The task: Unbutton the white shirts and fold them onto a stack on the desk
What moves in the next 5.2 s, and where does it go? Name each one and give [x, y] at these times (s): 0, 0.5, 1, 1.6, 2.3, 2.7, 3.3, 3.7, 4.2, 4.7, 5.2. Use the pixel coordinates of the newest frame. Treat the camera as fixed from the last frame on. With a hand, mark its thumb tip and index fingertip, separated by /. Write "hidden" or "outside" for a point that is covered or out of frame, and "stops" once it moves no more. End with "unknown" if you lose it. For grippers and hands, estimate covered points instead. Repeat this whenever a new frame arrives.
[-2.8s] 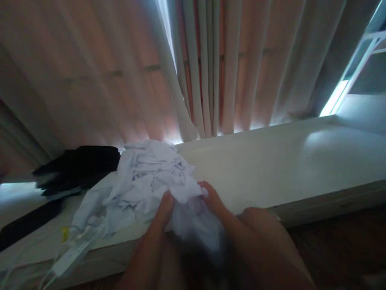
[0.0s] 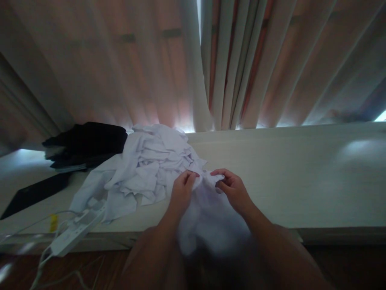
white shirt: [208, 216] [210, 217] [208, 218] [208, 216] [210, 220] [209, 223] [213, 223] [214, 219] [212, 221] stops
left hand: [193, 173]/[198, 176] [203, 180]/[201, 179] [195, 179]/[195, 182] [199, 177]/[198, 180] [202, 179]/[202, 183] [203, 180]/[204, 185] [214, 190]/[210, 183] [205, 185]/[207, 181] [206, 184]/[207, 182] [206, 182]/[206, 187] [206, 181]/[206, 186]
right hand: [216, 184]/[212, 175] [213, 184]/[209, 178] [208, 186]/[214, 177] [208, 186]/[213, 179] [210, 185]/[210, 184] [206, 187]/[206, 187] [213, 181]/[214, 181] [219, 177]/[220, 184] [212, 184]/[210, 182] [208, 185]/[207, 185] [207, 183]/[206, 182]

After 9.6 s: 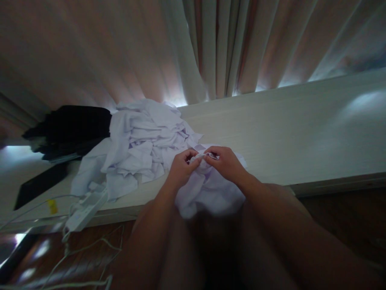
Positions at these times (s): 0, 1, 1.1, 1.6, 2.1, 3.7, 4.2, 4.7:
white shirt: [209, 186] [211, 186] [212, 185] [211, 185] [211, 184] [211, 176] [210, 176] [207, 177]
left hand: [202, 158]/[201, 159] [205, 159]/[204, 159] [203, 155]/[203, 159] [203, 161]/[203, 165] [200, 160]/[199, 163] [194, 158]/[193, 163] [187, 155]/[189, 162] [191, 161]/[191, 164]
right hand: [205, 156]/[203, 158] [207, 157]/[207, 160] [208, 156]/[208, 159] [210, 165]/[208, 155] [211, 165]/[213, 156] unknown

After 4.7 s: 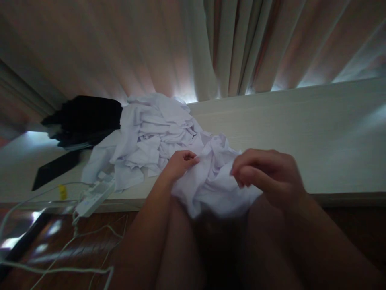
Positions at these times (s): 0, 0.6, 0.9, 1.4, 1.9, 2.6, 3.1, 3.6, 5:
white shirt: [215, 177] [218, 178] [215, 187] [217, 185] [217, 183] [216, 183] [219, 190] [222, 188] [216, 186]
left hand: [200, 160]/[199, 163] [198, 148]/[197, 154] [207, 151]/[205, 158] [212, 153]/[208, 157] [216, 157]/[211, 161] [212, 156]/[211, 159] unknown

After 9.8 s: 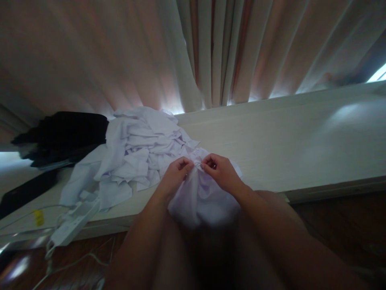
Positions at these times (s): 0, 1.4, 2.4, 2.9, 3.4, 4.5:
left hand: [194, 164]/[192, 169] [178, 154]/[181, 162] [174, 147]/[174, 154] [172, 153]/[175, 161] unknown
right hand: [203, 165]/[204, 167] [210, 159]/[209, 157] [198, 164]/[198, 165] [214, 167]/[222, 168] [234, 169]/[240, 167] [205, 160]/[206, 163]

